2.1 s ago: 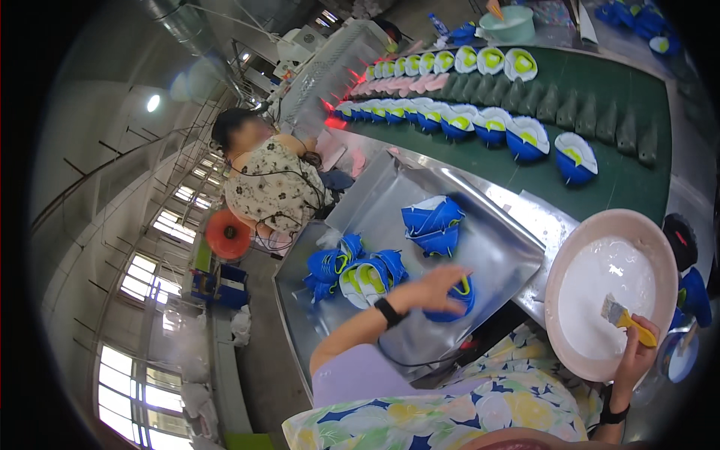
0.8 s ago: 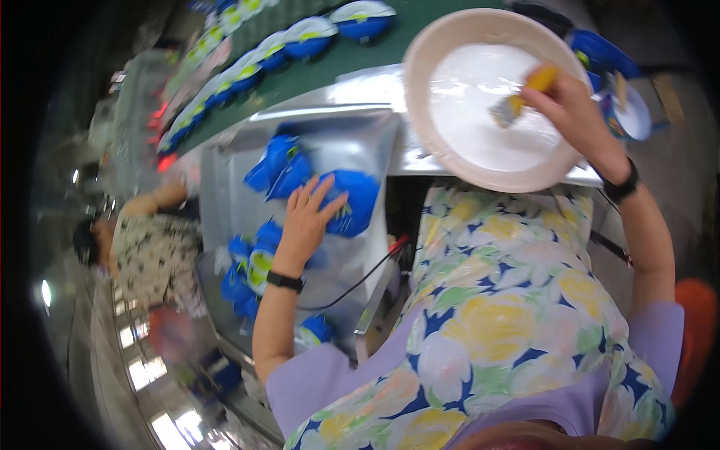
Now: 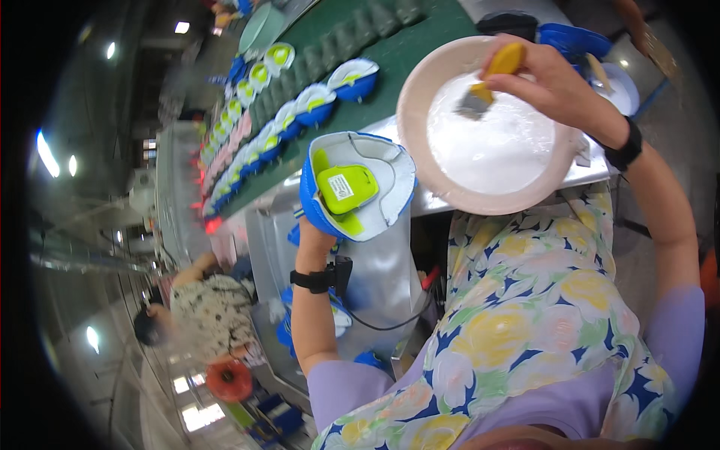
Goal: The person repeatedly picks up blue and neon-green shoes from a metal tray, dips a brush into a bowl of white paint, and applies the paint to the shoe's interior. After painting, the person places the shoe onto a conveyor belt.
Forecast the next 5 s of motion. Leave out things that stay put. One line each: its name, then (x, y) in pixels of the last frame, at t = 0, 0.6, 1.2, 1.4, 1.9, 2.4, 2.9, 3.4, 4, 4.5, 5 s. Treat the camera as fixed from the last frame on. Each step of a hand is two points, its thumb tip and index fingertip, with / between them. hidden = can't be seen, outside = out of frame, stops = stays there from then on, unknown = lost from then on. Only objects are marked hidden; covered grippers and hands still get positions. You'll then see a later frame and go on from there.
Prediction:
yellow-handled brush: (491, 81) (481, 90) (478, 90) (446, 116) (461, 88) (466, 67) (521, 131) (522, 134) (523, 126) (521, 129) (518, 130)
blue and neon-green shoe upper: (358, 186) (392, 105) (418, 162) (435, 172) (432, 153) (417, 134) (366, 68) (356, 76) stops
blue and neon-green shoe upper: (311, 221) (311, 221) (311, 221) (311, 221) (311, 221) (311, 221) (311, 221) (311, 221) (338, 174) (370, 139) (353, 128)
blue and neon-green shoe upper: (325, 236) (325, 236) (325, 236) (325, 236) (325, 236) (325, 236) (325, 236) (325, 236) (299, 227) (322, 241) (322, 241)
left hand: (315, 186)/(328, 169) (374, 133)/(349, 116) (376, 150)/(405, 137) (394, 152)/(424, 139) (369, 140)/(384, 118) (363, 133)/(373, 109) (360, 89)/(355, 81) (294, 209)/(280, 206) (308, 236)/(311, 228) (360, 162)/(326, 157) (342, 143)/(343, 137)
right hand: (491, 85)/(487, 75) (475, 74)/(486, 82) (477, 111)/(474, 92) (447, 134)/(442, 116) (468, 110)/(469, 91) (453, 77)/(469, 64) (520, 129)/(529, 124) (533, 124)/(531, 120) (527, 118)/(528, 112) (522, 121)/(526, 115) (520, 124)/(523, 117)

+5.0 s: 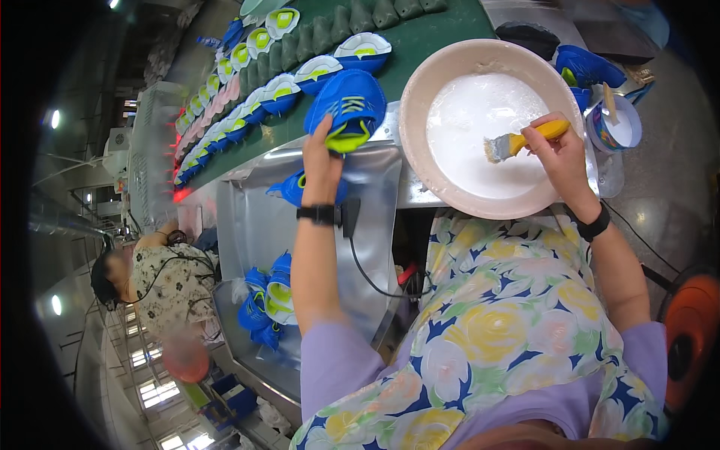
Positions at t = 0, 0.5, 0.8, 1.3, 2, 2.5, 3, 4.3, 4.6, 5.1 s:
yellow-handled brush: (524, 139) (499, 135) (487, 163) (520, 89) (497, 102) (517, 97) (497, 102) (539, 151) (542, 144) (536, 135)
blue and neon-green shoe upper: (347, 109) (364, 207) (361, 214) (346, 174) (392, 119) (380, 133) (410, 165) (359, 55) stops
blue and neon-green shoe upper: (280, 301) (280, 301) (280, 301) (280, 301) (280, 301) (280, 301) (280, 301) (280, 301) (280, 301) (274, 265)
blue and neon-green shoe upper: (282, 271) (282, 271) (282, 271) (282, 271) (282, 271) (282, 271) (282, 271) (282, 271) (282, 271) (280, 253)
left hand: (333, 124)/(333, 117) (362, 218)/(350, 197) (357, 210)/(351, 192) (327, 166)/(324, 142) (373, 122)/(348, 95) (343, 134)/(361, 120) (372, 132)/(392, 118) (307, 111)/(293, 93) (241, 341)/(230, 360) (279, 263)/(270, 273)
right hand: (527, 134)/(530, 128) (495, 139)/(500, 129) (486, 166)/(488, 154) (515, 96)/(517, 80) (494, 90)/(501, 92) (511, 109)/(511, 91) (488, 115)/(489, 100) (554, 156)/(556, 143) (562, 140)/(556, 128) (553, 128)/(547, 119)

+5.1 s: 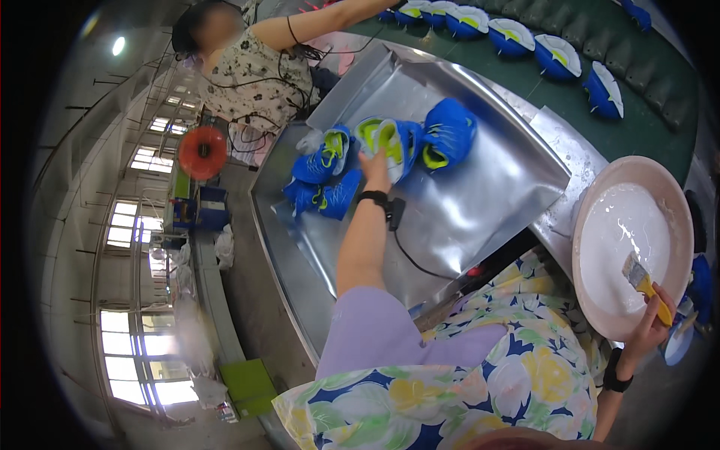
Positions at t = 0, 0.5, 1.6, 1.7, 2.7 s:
yellow-handled brush: (647, 288) (643, 289) (645, 285) (648, 287) (697, 258)
blue and neon-green shoe upper: (448, 133) (448, 133) (491, 149) (497, 146) (610, 162)
blue and neon-green shoe upper: (341, 195) (364, 185) hidden hidden hidden
blue and neon-green shoe upper: (380, 144) (374, 121) stops
left hand: (383, 145)/(365, 144) (363, 186)/(349, 186) (468, 152)/(471, 127) (473, 140)/(478, 122) (604, 146)/(610, 119)
right hand: (659, 298)/(661, 288) (654, 303)/(657, 294) (653, 295)/(654, 289) (654, 292)/(655, 288) (696, 257)/(697, 259)

